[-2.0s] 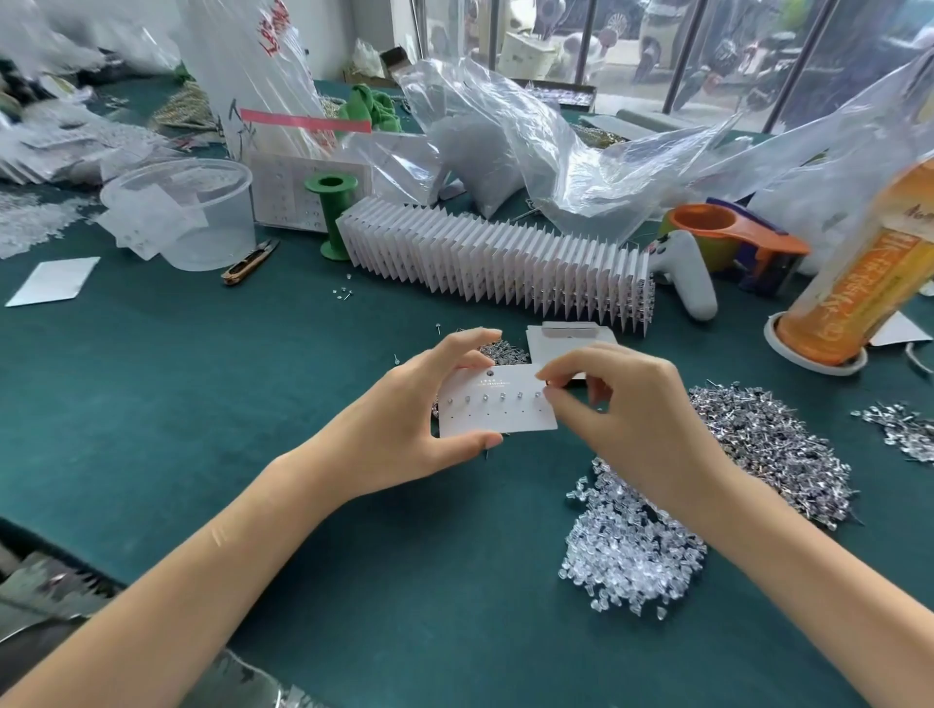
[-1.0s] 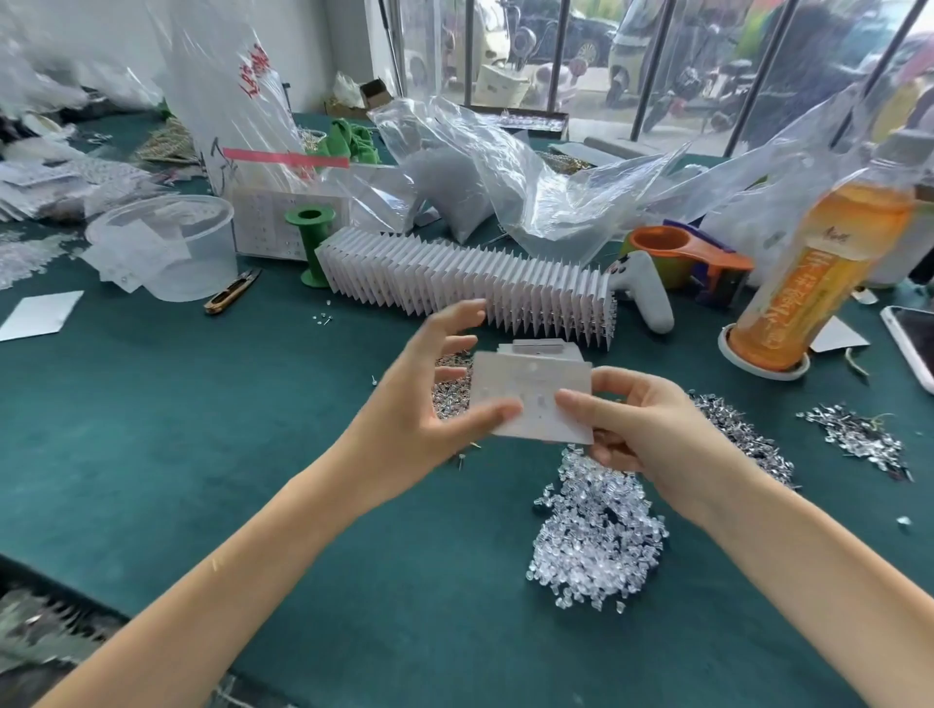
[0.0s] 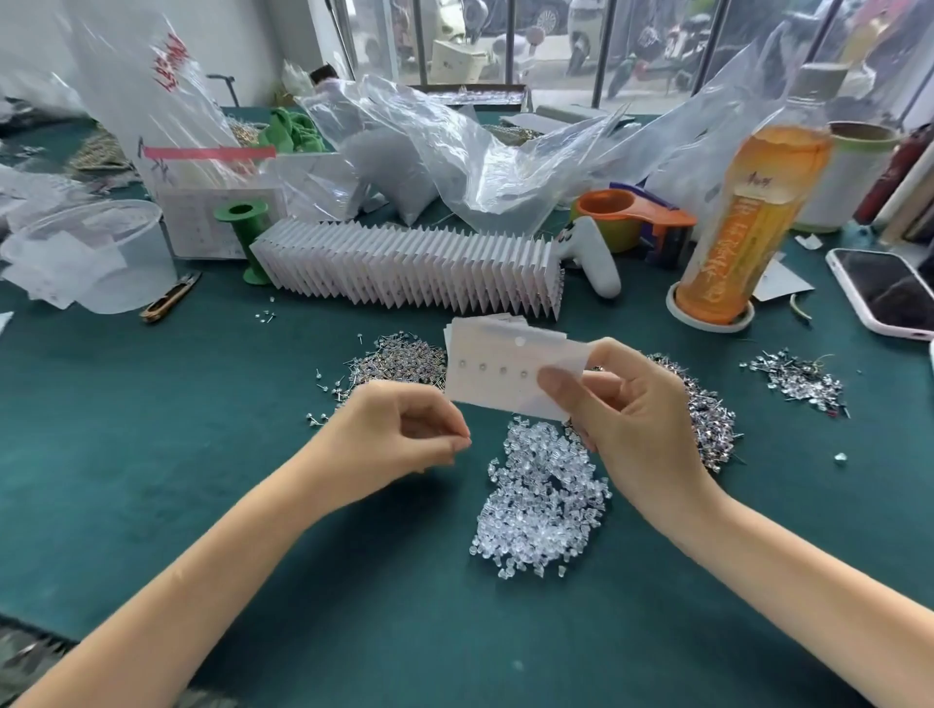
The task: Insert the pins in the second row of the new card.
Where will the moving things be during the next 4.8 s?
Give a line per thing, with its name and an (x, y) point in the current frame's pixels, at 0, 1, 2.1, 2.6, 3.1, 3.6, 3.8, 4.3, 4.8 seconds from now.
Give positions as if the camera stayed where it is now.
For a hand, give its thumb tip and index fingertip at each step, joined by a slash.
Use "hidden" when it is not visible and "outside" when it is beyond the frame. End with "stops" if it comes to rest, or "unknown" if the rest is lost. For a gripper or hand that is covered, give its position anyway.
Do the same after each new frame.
white earring display card: (514, 369) (464, 484) (472, 496) (474, 483) (473, 492) (478, 489) (469, 489) (539, 369) (520, 381)
left hand: (459, 448)/(461, 440) (496, 459)/(510, 447) (500, 470)/(514, 460) (500, 455)/(515, 440) (503, 464)/(514, 448) (503, 472)/(514, 457) (497, 479)/(512, 462) (466, 412)/(466, 409) (500, 458)/(501, 454)
right hand: (547, 374)/(551, 380) (510, 454)/(493, 462) (508, 473)/(491, 476) (509, 463)/(476, 468) (509, 473)/(482, 477) (517, 466)/(483, 478) (523, 464)/(481, 481) (577, 377)/(581, 344) (558, 389)/(557, 364)

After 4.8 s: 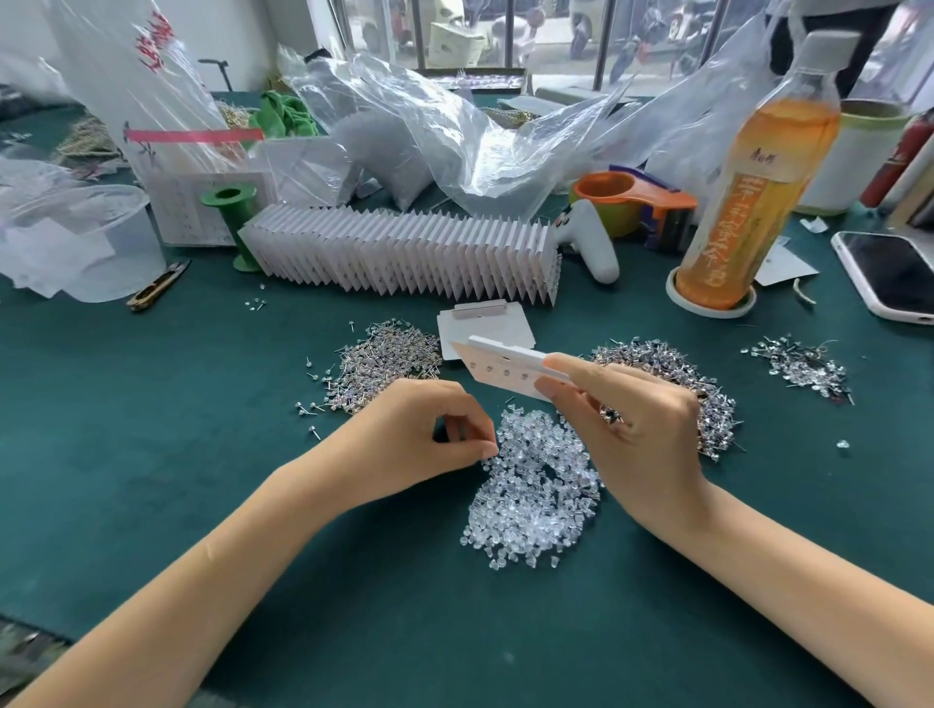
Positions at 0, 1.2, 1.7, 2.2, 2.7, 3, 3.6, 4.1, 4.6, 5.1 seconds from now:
white earring display card: (511, 368) (451, 466) (444, 482) (443, 484) (449, 473) (429, 465) (435, 471) (438, 474) (434, 483) (474, 349)
left hand: (492, 448)/(493, 444) (460, 394)/(463, 380) (507, 453)/(534, 424) (501, 459)/(539, 436) (504, 447)/(525, 429) (487, 436)/(501, 418) (485, 448)/(499, 431) (485, 450)/(504, 426) (487, 458)/(505, 439) (459, 409)/(450, 301)
right hand: (551, 377)/(549, 350) (506, 447)/(477, 456) (499, 453)/(467, 457) (501, 454)/(469, 456) (503, 444)/(474, 449) (502, 437)/(458, 439) (497, 442)/(468, 448) (500, 437)/(470, 447) (493, 444)/(468, 457) (514, 345)/(498, 325)

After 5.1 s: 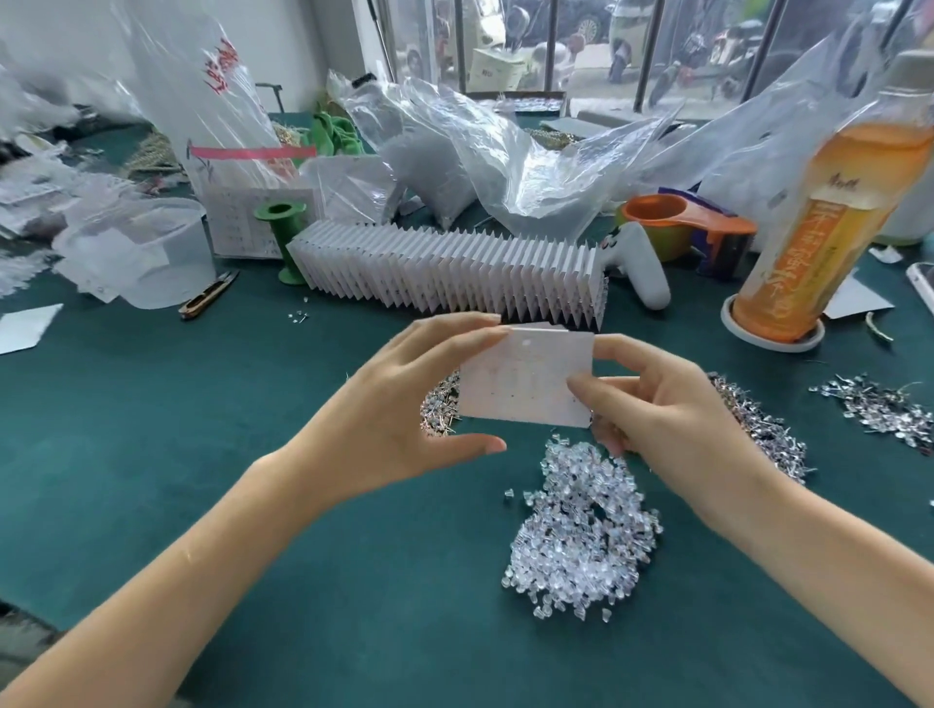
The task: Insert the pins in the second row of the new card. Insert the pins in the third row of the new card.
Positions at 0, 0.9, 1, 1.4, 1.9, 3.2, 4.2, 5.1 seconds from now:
white earring display card: (525, 375) (424, 357) (424, 357) (429, 367) (439, 372) (458, 417) (504, 365) (601, 405)
left hand: (507, 438)/(502, 324) (437, 395)/(406, 298) (437, 395)/(408, 299) (439, 402)/(416, 309) (450, 409)/(425, 308) (504, 451)/(454, 299) (516, 403)/(467, 284) (619, 452)/(585, 321)
right hand: (568, 373)/(553, 352) (431, 439)/(436, 426) (428, 436)/(429, 427) (456, 439)/(452, 444) (470, 448)/(469, 449) (465, 414)/(458, 416) (603, 382)/(607, 387) (650, 455)/(660, 445)

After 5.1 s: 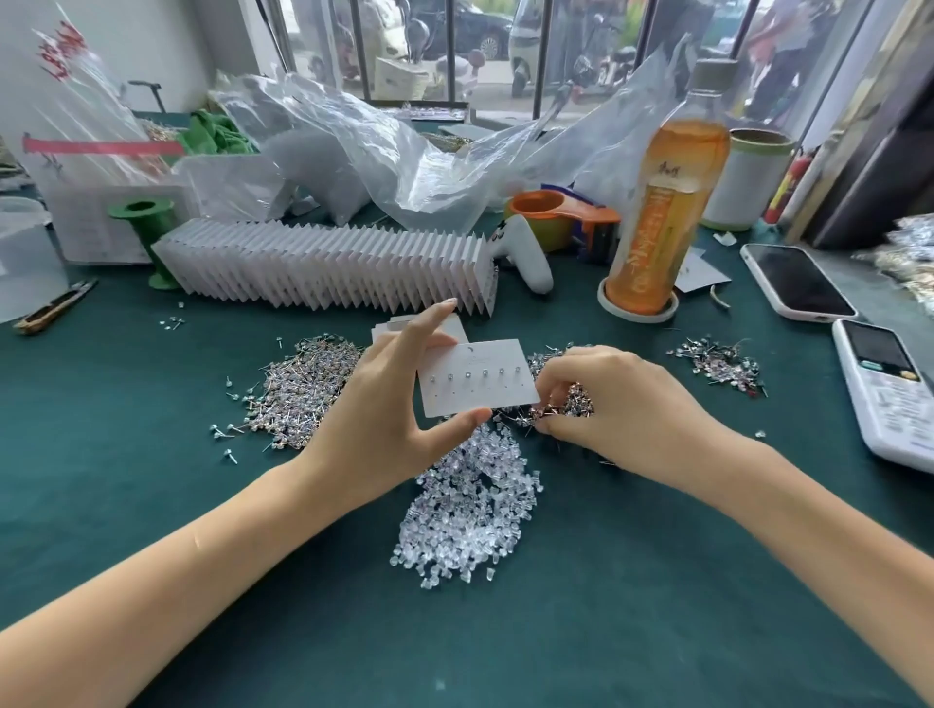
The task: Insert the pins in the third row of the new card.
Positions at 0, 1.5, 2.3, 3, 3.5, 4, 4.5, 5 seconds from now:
white earring display card: (476, 377) (468, 379) (477, 412) (492, 409) (459, 364) (463, 371) stops
left hand: (493, 419)/(458, 299) (485, 419)/(450, 303) (515, 450)/(490, 320) (507, 444)/(490, 320) (478, 397)/(434, 289) (481, 406)/(438, 294) (480, 410)/(441, 297) (483, 412)/(445, 300)
right hand: (530, 422)/(536, 411) (529, 422)/(528, 418) (470, 403)/(466, 399) (471, 421)/(460, 417) (552, 371)/(547, 373) (526, 435)/(530, 421) (534, 432)/(537, 429) (533, 442)/(533, 435)

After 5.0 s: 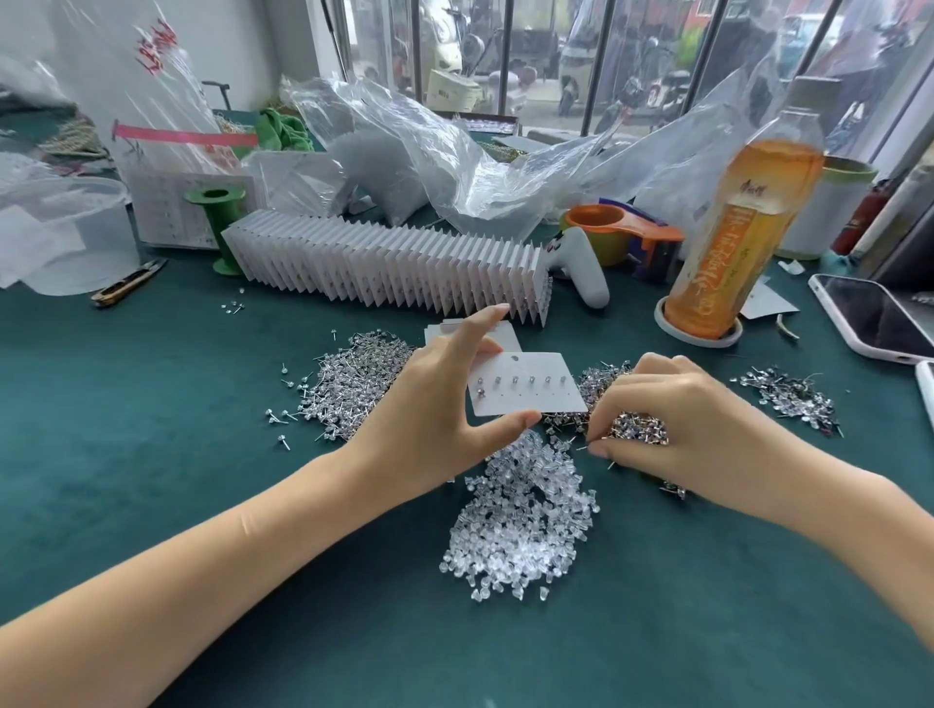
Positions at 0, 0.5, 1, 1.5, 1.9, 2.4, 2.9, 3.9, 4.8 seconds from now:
white earring display card: (524, 384) (547, 422) (545, 417) (531, 386) (540, 366) (570, 382) (575, 387) (581, 365) (529, 557)
left hand: (542, 423)/(511, 305) (574, 464)/(556, 321) (569, 457)/(552, 322) (558, 430)/(517, 294) (565, 410)/(510, 275) (564, 433)/(540, 291) (561, 427)/(547, 302) (427, 456)/(431, 449) (515, 448)/(524, 433)
right hand: (590, 460)/(592, 452) (556, 437)/(561, 432) (547, 438)/(558, 435) (554, 396)/(570, 413) (539, 420)/(528, 431) (528, 424)/(506, 404) (530, 425)/(512, 403) (534, 418)/(535, 392) (537, 470)/(533, 479)

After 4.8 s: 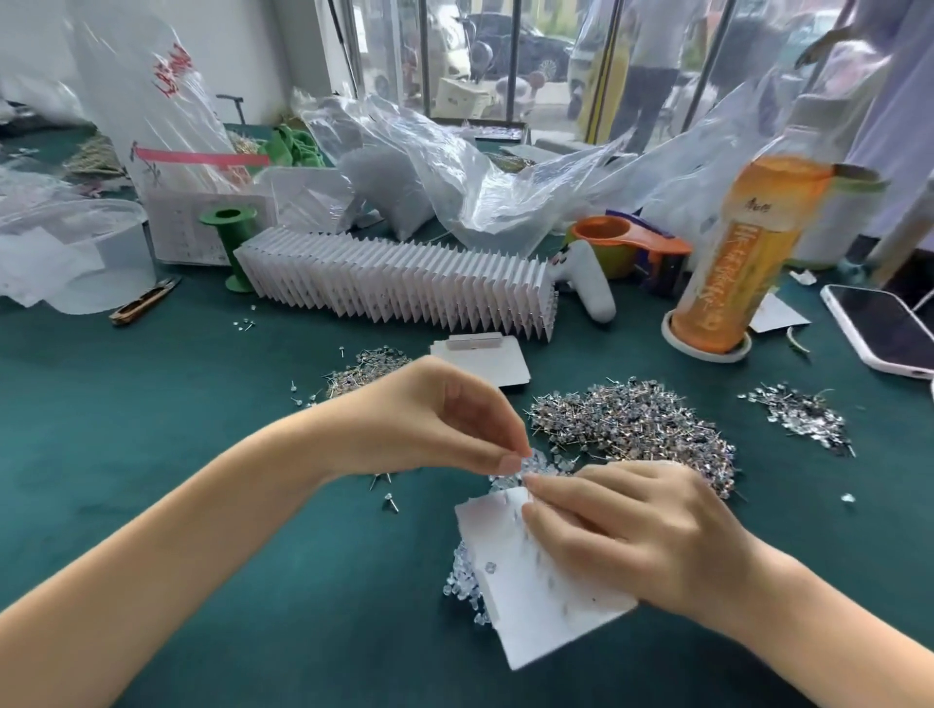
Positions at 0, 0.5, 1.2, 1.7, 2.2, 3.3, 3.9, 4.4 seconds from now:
left hand: (518, 473)/(527, 456) (522, 501)/(535, 489) (527, 506)/(537, 497) (542, 479)/(539, 475) (538, 484)/(540, 488) (535, 493)/(535, 493) (538, 483)/(536, 478) (536, 491)/(534, 488)
right hand: (541, 493)/(537, 502) (542, 503)/(534, 520) (538, 498)/(533, 513) (545, 486)/(528, 492) (550, 490)/(529, 494) (561, 490)/(523, 497) (552, 483)/(526, 493) (553, 486)/(523, 500)

